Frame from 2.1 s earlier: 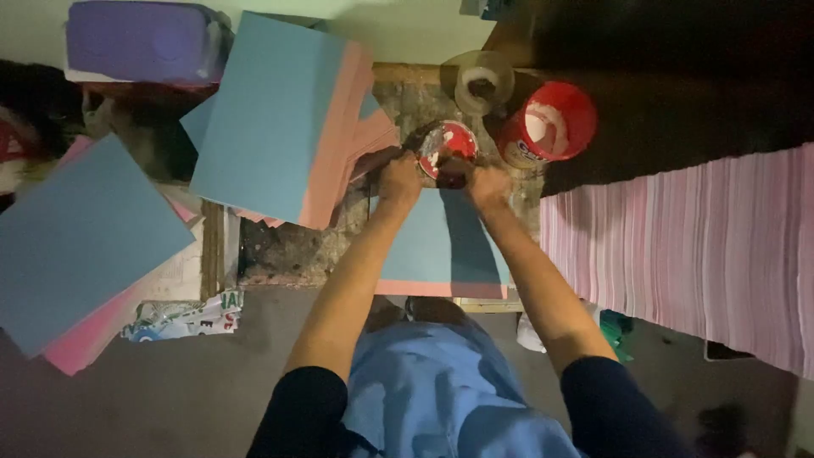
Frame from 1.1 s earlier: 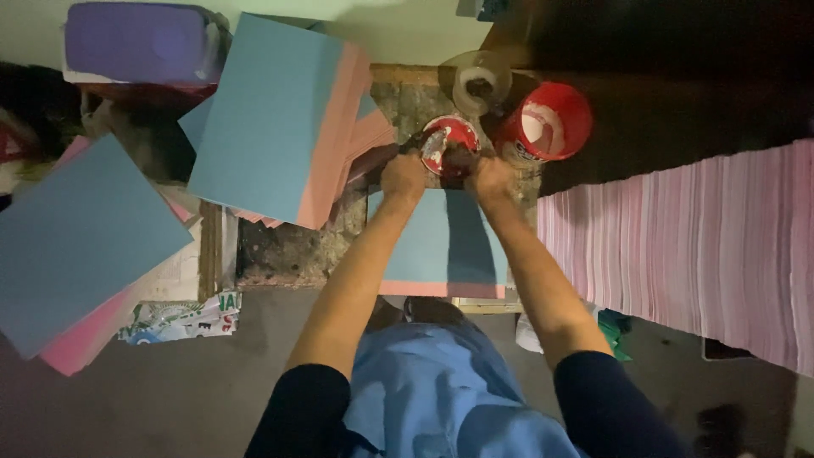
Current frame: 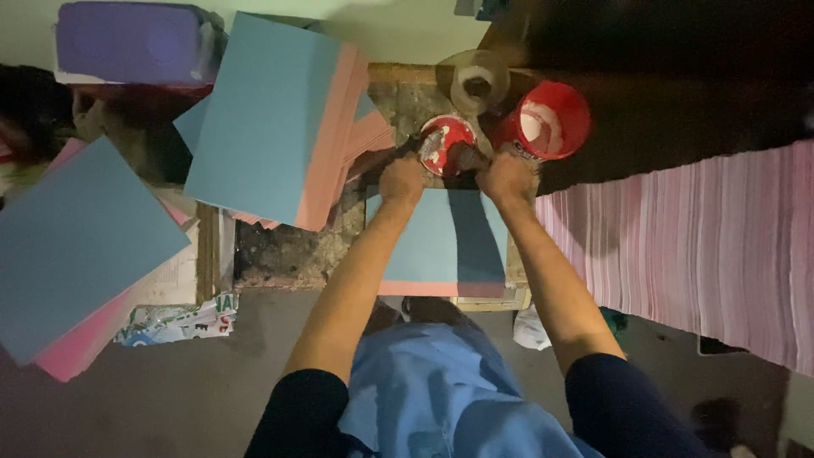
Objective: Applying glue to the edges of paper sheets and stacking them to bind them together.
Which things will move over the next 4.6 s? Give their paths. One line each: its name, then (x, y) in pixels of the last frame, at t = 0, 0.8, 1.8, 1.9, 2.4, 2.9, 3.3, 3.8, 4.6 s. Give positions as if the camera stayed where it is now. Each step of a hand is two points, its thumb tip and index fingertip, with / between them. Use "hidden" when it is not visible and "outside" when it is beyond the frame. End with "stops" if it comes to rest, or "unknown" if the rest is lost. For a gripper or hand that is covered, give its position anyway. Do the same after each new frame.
wooden-handled glue brush: (482, 163) (474, 162) (473, 158) (471, 160) (474, 163) (474, 153) (474, 169) (457, 163) (456, 161)
right hand: (490, 170)/(497, 177) (480, 169)/(483, 172) (477, 172)/(480, 174) (480, 169)/(483, 172) (480, 169)/(484, 176) (474, 165)/(482, 168) (480, 181)/(484, 182) (464, 178)/(470, 180) (456, 172)/(462, 179)

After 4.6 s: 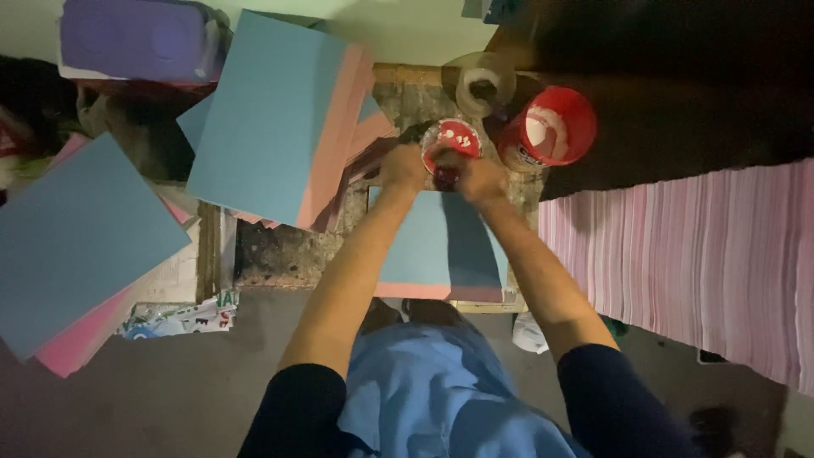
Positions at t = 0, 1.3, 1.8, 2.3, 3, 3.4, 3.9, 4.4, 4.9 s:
wooden-handled glue brush: (460, 163) (482, 164) (466, 165) (482, 163) (466, 163) (465, 162) (476, 171) (481, 164) (469, 165)
right hand: (461, 174)/(467, 181) (493, 173)/(493, 179) (474, 170)/(476, 177) (487, 161)/(492, 168) (474, 160)/(474, 164) (457, 179)/(468, 152) (477, 175)/(482, 177) (481, 165)/(487, 169) (465, 177)/(474, 171)

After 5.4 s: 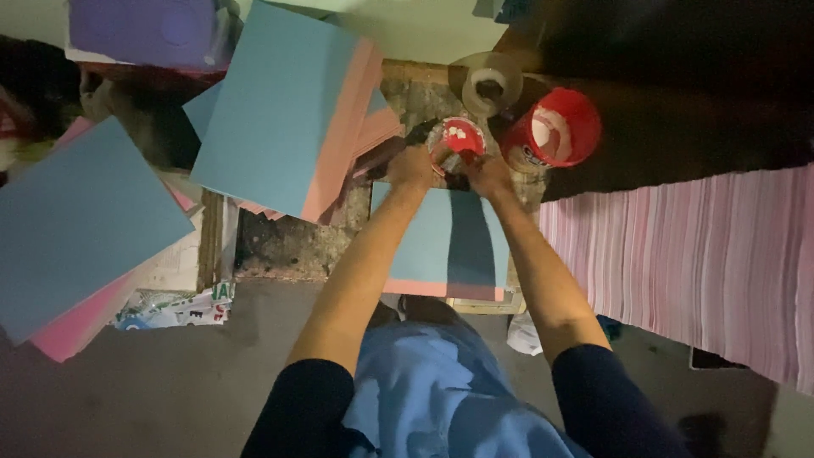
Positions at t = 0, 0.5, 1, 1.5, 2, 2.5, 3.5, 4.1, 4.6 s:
wooden-handled glue brush: (466, 168) (466, 165) (479, 165) (480, 175) (494, 223) (403, 293) (389, 295) (389, 293) (442, 306)
putty knife with black and yellow handle: (429, 145) (428, 144) (427, 148) (427, 154) (421, 162) (408, 164) stops
left hand: (431, 160)/(426, 171) (427, 168)/(427, 176) (423, 174)/(420, 172) (429, 168)/(426, 176) (416, 180)/(410, 160) (378, 249)/(386, 229) (372, 261)/(376, 239) (362, 248)/(377, 240) (370, 263)/(376, 241)
right hand: (463, 167)/(470, 170) (462, 176)/(473, 172) (478, 175)/(482, 170) (492, 177)/(482, 181) (499, 238)/(496, 239) (413, 301)/(417, 296) (404, 309)/(407, 298) (402, 287)/(398, 285) (459, 302)/(457, 298)

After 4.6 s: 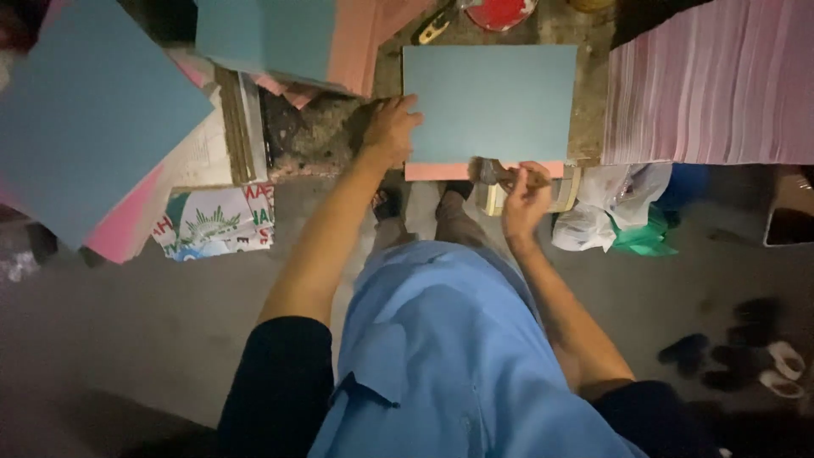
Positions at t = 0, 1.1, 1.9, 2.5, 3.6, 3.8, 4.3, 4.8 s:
wooden-handled glue brush: (505, 174) (522, 172) (522, 177) (535, 178) (552, 174) (592, 180) (588, 180) (575, 176)
left hand: (413, 151)/(417, 124) (416, 131)/(444, 116) (427, 154)/(442, 120) (433, 142)/(457, 111) (480, 106)/(458, 89) (429, 152)/(464, 109) (458, 134)/(460, 104) (463, 125)/(464, 107)
right hand: (526, 166)/(523, 162) (528, 164)/(529, 159) (540, 171)/(539, 168) (555, 166)/(556, 163) (564, 169)/(575, 166) (607, 174)/(616, 174) (594, 173)/(604, 175) (591, 174)/(602, 176)

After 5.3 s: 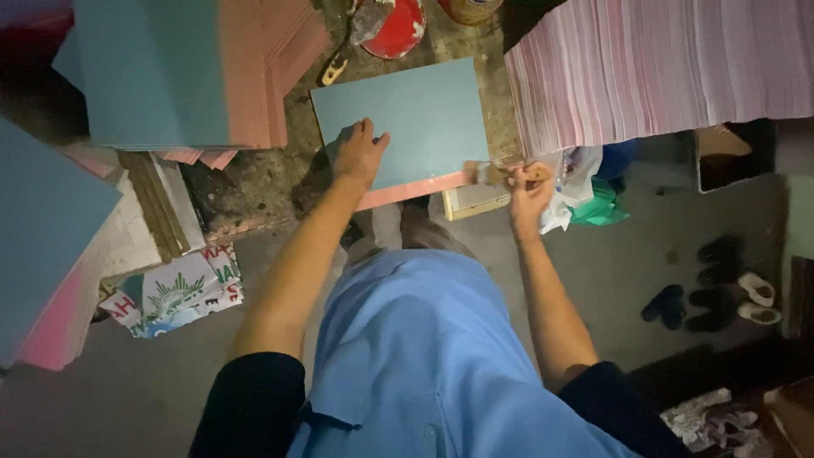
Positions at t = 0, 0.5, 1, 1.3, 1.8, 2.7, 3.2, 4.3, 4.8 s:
wooden-handled glue brush: (504, 173) (526, 173) (506, 170) (533, 168) (531, 164) (468, 181) (470, 179) (513, 168) (512, 165)
left hand: (390, 134)/(369, 123) (387, 142)/(368, 126) (375, 159)/(390, 138) (387, 150)/(387, 132) (384, 171)/(389, 129) (389, 154)/(388, 132) (392, 150)/(390, 132) (380, 147)/(379, 131) (387, 135)/(366, 121)
right hand: (516, 162)/(527, 166) (530, 164)/(539, 170) (530, 159)/(544, 163) (545, 162)/(553, 163) (539, 159)/(546, 159) (475, 179)/(476, 177) (472, 184)/(463, 186) (520, 162)/(529, 163) (529, 155)/(544, 159)

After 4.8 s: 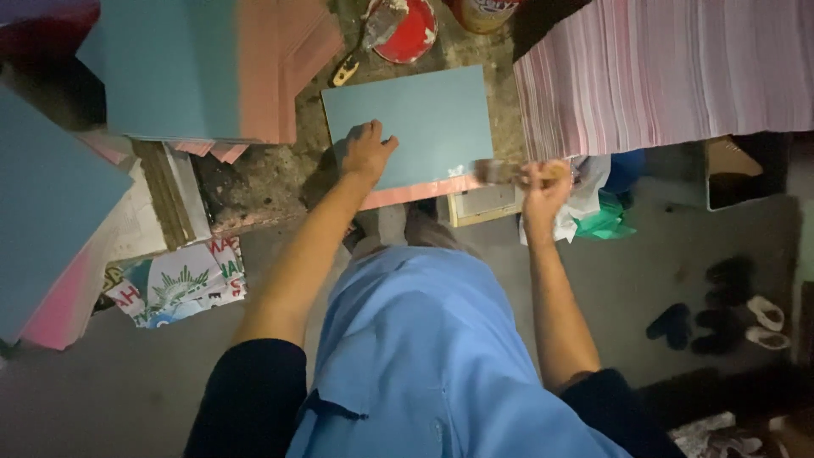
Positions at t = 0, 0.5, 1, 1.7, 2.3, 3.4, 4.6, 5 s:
wooden-handled glue brush: (515, 172) (513, 176) (503, 178) (534, 175) (515, 168) (479, 179) (423, 194) (430, 193)
left hand: (393, 138)/(374, 123) (392, 139)/(373, 126) (398, 137)/(377, 125) (393, 139)/(375, 126) (396, 147)/(385, 128) (396, 143)/(378, 123) (388, 152)/(385, 127) (352, 164)/(387, 145)
right hand: (532, 163)/(546, 167) (524, 166)/(538, 167) (515, 163)/(530, 166) (554, 168)/(562, 172) (532, 164)/(545, 165) (482, 169)/(494, 171) (426, 210)/(435, 227) (446, 194)/(463, 209)

